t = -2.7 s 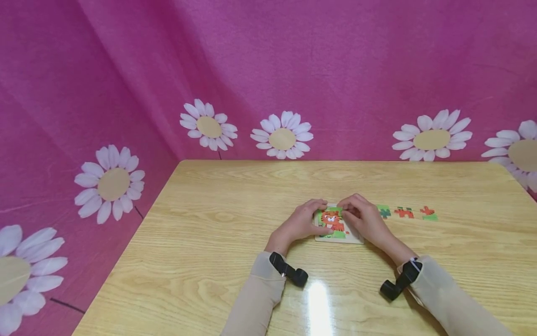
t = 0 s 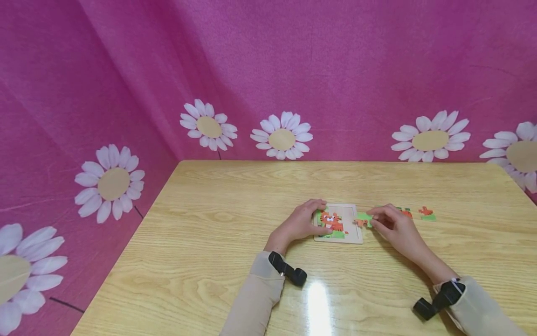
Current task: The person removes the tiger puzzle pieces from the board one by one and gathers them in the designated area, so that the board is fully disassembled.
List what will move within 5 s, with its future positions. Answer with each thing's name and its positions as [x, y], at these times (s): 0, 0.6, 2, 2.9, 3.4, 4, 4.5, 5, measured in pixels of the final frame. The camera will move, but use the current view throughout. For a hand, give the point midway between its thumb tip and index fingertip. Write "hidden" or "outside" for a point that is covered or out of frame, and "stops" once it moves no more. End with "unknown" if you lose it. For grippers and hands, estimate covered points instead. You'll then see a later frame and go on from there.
green puzzle piece with orange tiger ear: [362, 219] [374, 224] [385, 230] [386, 230] [390, 228] stops
right hand: [368, 216] [379, 219] [390, 225] [389, 224] [379, 222] [364, 219] [350, 216] [339, 216]

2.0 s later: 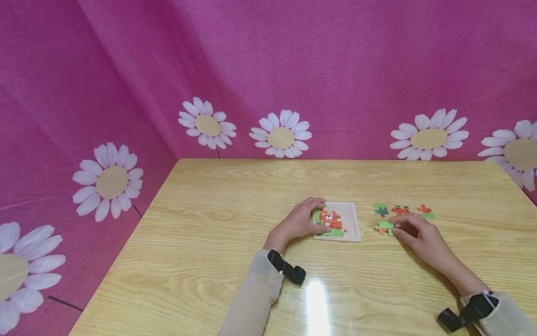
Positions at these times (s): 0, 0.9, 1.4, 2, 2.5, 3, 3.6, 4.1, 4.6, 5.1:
right hand: [388, 223] [388, 222] [378, 220] [363, 217] [349, 214] [338, 214] stops

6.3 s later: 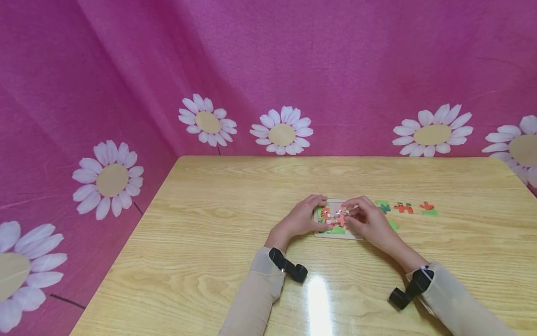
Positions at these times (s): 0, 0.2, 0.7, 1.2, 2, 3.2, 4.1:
orange tiger face puzzle piece: [341, 217] [343, 218] [354, 219] [365, 221] [379, 223] [405, 225] [412, 226]
right hand: [343, 210] [346, 211] [355, 213] [366, 215] [379, 216] [404, 218] [412, 218]

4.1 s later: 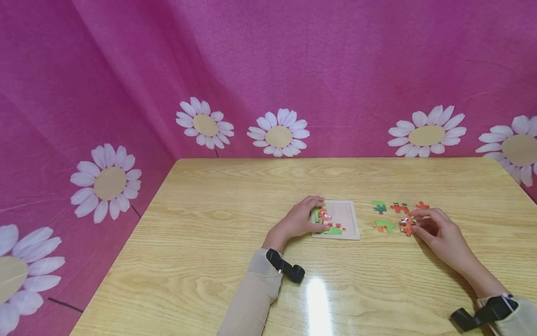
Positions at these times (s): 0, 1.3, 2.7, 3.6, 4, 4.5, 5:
right hand: [407, 218] [405, 218] [372, 217] [343, 224] stops

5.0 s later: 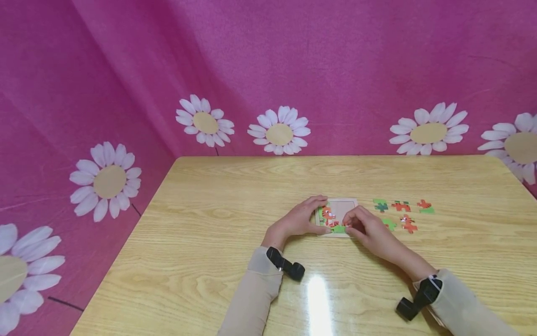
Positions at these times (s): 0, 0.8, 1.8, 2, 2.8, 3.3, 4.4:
green puzzle piece with tiger paws: [339, 228] [342, 226] [360, 225] [365, 225] [387, 225] [402, 225] [429, 226]
right hand: [344, 224] [347, 220] [365, 220] [369, 220] [391, 220] [404, 219] [432, 218]

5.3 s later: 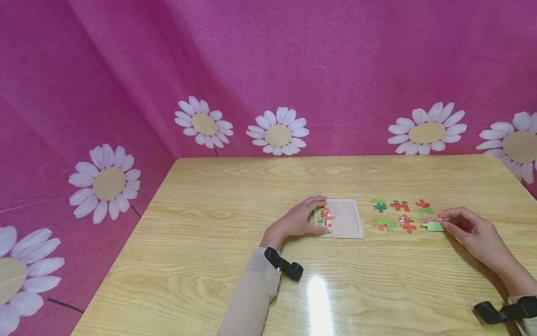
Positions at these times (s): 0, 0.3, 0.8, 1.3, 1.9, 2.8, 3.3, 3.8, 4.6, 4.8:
right hand: [437, 216] [436, 216] [433, 216] [434, 216] [409, 214] [350, 206] [335, 204] [330, 203] stops

